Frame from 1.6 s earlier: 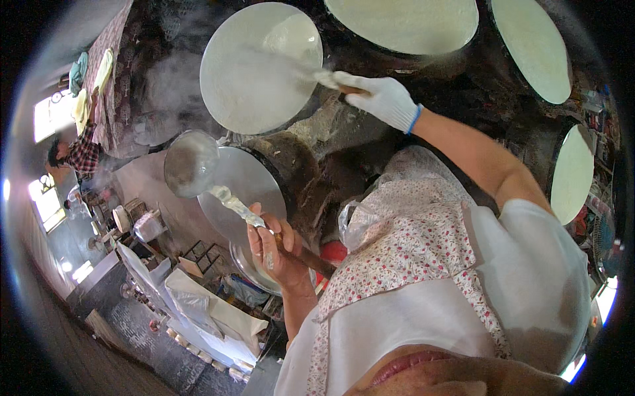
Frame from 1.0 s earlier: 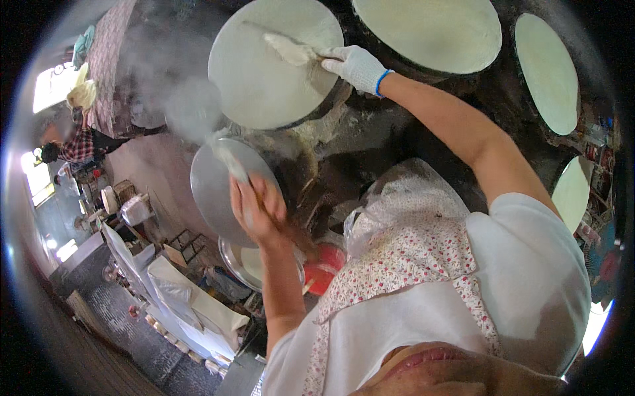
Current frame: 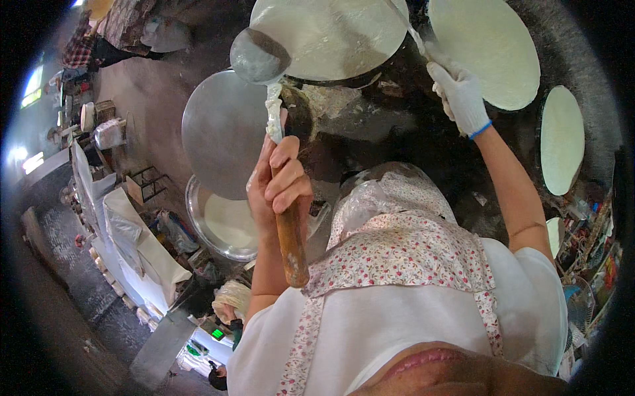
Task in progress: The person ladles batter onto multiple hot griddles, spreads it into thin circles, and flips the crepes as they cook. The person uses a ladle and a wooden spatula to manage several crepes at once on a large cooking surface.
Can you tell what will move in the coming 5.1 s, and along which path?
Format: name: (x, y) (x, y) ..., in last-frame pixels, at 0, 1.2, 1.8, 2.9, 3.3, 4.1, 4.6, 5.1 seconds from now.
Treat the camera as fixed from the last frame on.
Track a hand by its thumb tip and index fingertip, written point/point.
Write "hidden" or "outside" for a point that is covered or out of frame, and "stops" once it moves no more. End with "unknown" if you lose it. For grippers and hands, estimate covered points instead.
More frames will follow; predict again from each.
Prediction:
metal ladle with wooden handle: (274, 124) (254, 138) (191, 168) (214, 245) (218, 250) (233, 244) (246, 251) (252, 250)
long flat spatula with wooden handle: (415, 38) (303, 117) (255, 120) (243, 121) (244, 115) (226, 130) (223, 146) (221, 122)
left hand: (270, 136)/(292, 106) (255, 142)/(249, 128) (192, 170)/(186, 161) (229, 258)/(217, 246) (234, 264)/(222, 253) (249, 257)/(235, 246) (263, 259)/(248, 250) (270, 256)/(254, 247)
right hand: (420, 74)/(416, 60) (327, 166)/(329, 130) (280, 152)/(281, 131) (265, 145)/(265, 124) (259, 144)/(255, 125) (253, 137)/(243, 125) (255, 142)/(244, 132) (244, 127)/(238, 120)

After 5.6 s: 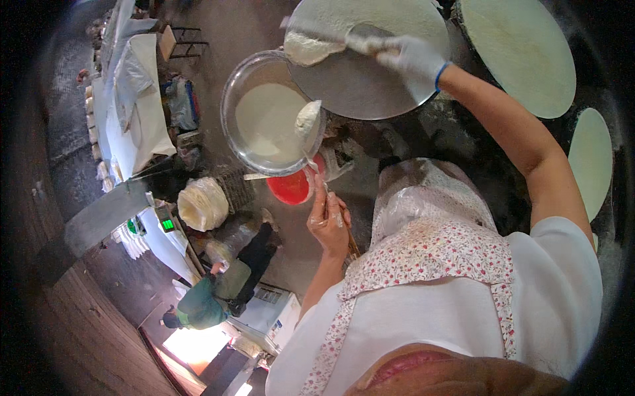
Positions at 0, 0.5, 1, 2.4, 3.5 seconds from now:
metal ladle with wooden handle: (317, 175) (320, 189) (296, 122) (218, 189) (252, 192)
long flat spatula with wooden handle: (342, 39) (358, 66) (388, 47) (326, 82) (394, 101)
left hand: (333, 196)/(319, 177) (332, 200)/(318, 184) (307, 133)/(295, 117) (233, 209)/(218, 187) (264, 210)/(266, 191)
right hand: (385, 59)/(380, 46) (396, 74)/(387, 61) (416, 60)/(407, 48) (325, 124)/(328, 98) (396, 149)/(398, 126)

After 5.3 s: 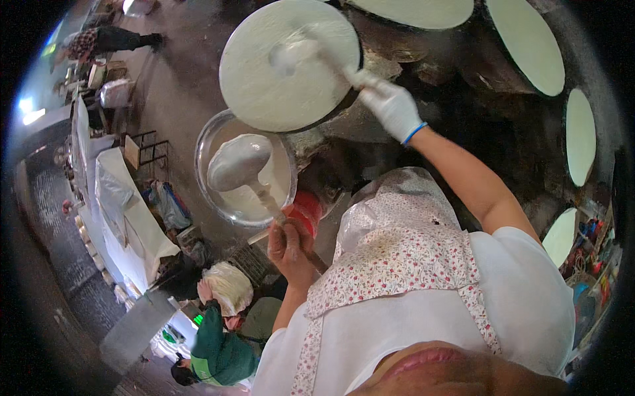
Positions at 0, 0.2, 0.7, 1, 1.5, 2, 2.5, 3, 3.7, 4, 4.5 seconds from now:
metal ladle with wooden handle: (270, 205) (270, 215) (262, 225) (266, 227) (246, 132) (286, 144) (250, 169) (268, 201) (219, 172) (269, 127) (521, 175)
long flat spatula with wooden handle: (339, 65) (307, 57) (326, 54) (314, 55) (331, 85) (312, 102) (338, 74) (315, 118) (289, 93) (384, 136) (539, 238)
left hand: (289, 223)/(289, 208) (284, 231)/(284, 217) (275, 239)/(275, 226) (275, 239)/(276, 225) (243, 136)/(251, 129) (282, 139)/(285, 137) (242, 178)/(249, 150) (260, 211)/(268, 187) (216, 183)/(219, 173) (260, 130)/(277, 118) (518, 178)/(521, 175)
right hand: (353, 98)/(347, 83) (339, 81)/(335, 67) (347, 87)/(341, 69) (343, 82)/(335, 67) (372, 105)/(362, 87) (352, 115)/(342, 103) (377, 101)/(364, 82) (351, 128)/(333, 111) (313, 116)/(305, 101) (411, 172)/(403, 157) (513, 246)/(521, 240)

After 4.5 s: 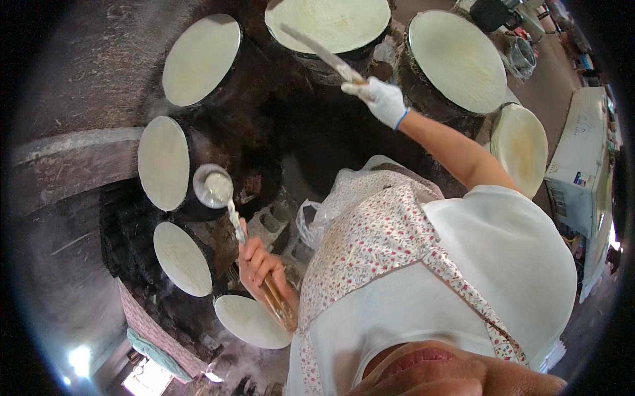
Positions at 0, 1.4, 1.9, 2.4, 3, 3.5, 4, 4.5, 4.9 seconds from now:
metal ladle with wooden handle: (239, 233) (248, 166) (241, 160) (237, 166) (244, 168) (248, 174) (250, 177) (247, 175) (247, 171)
long flat spatula with wooden handle: (332, 61) hidden hidden hidden (520, 210) (378, 29) (336, 56) (298, 24) (404, 56)
thin round crepe: (327, 20) (360, 9) (439, 45) (467, 144) (471, 148) (499, 179) stops
thin round crepe: (456, 61) (456, 61) (456, 61) (456, 61) (456, 61) (456, 61) (415, 72) (434, 76) (407, 74)
left hand: (238, 249)/(243, 220) (240, 180)/(254, 156) (232, 172)/(248, 151) (226, 174)/(246, 153) (235, 174)/(253, 154) (241, 186)/(252, 164) (240, 189)/(252, 167) (236, 187)/(251, 164) (235, 184)/(250, 165)
right hand: (358, 96)/(345, 88) outside (534, 20)/(534, 22) (504, 180)/(499, 182) (493, 194)/(498, 192) (387, 51)/(386, 34) (373, 33)/(366, 31) (372, 6)/(368, 4) (405, 55)/(410, 37)

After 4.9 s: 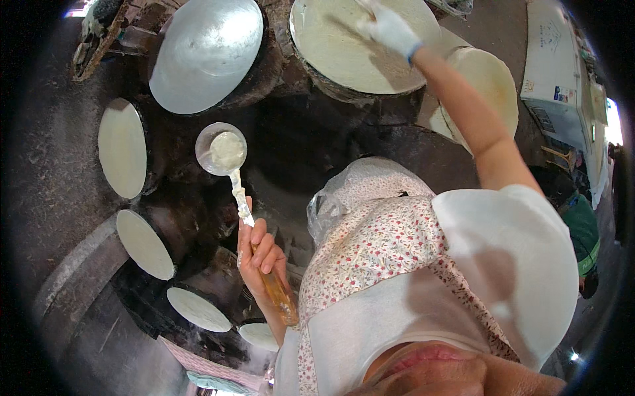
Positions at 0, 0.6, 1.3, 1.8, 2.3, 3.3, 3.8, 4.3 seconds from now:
metal ladle with wooden handle: (244, 211) (243, 191) (314, 44) (311, 62) (235, 148) (282, 174) (273, 176) (270, 173)
long flat spatula with wooden handle: (352, 25) (369, 66) (368, 49) (359, 62) (363, 65) (363, 46) (356, 48) (364, 76)
left hand: (239, 230)/(244, 203) (238, 199)/(247, 175) (316, 33)/(318, 34) (312, 53)/(313, 52) (227, 162)/(241, 118) (272, 188)/(285, 156) (265, 189)/(273, 159) (262, 186)/(274, 159)
right hand: (353, 24)/(351, 3) (389, 117)/(391, 90) (395, 88)/(389, 66) (396, 100)/(387, 81) (403, 108)/(397, 86) (397, 76)/(388, 58) (383, 81)/(379, 63) (393, 114)/(389, 94)

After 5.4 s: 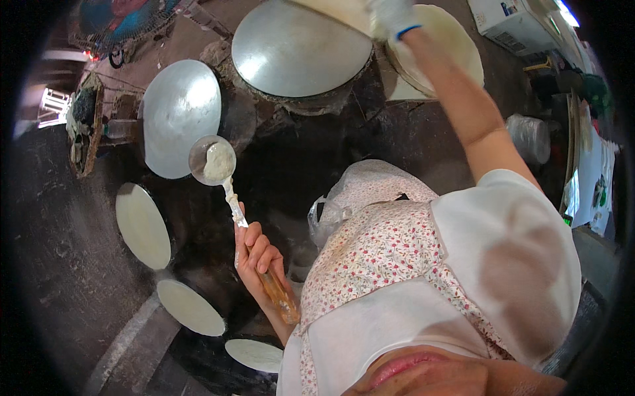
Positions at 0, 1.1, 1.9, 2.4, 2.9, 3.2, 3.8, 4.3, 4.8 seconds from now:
metal ladle with wooden handle: (239, 220) (242, 221) (367, 264) (358, 258) (366, 356) (386, 354) (366, 341) (185, 252) (189, 21)
long flat spatula with wooden handle: hidden (481, 95) (312, 252) (341, 257) (347, 343) (346, 360) (307, 343) (160, 156) outside
thin round crepe: (337, 12) outside stops
left hand: (234, 235)/(237, 205) (241, 236)/(242, 205) (361, 271)/(361, 277) (359, 261)/(362, 261) (369, 363)/(375, 359) (388, 358)/(392, 355) (368, 344)/(358, 342) (187, 257)/(195, 268) (181, 20)/(190, 13)
right hand: outside (455, 91)/(459, 90) (306, 227)/(302, 230) (336, 240)/(334, 240) (344, 310)/(338, 325) (338, 320)/(333, 340) (305, 303)/(299, 312) (203, 146)/(179, 134) (295, 14)/outside

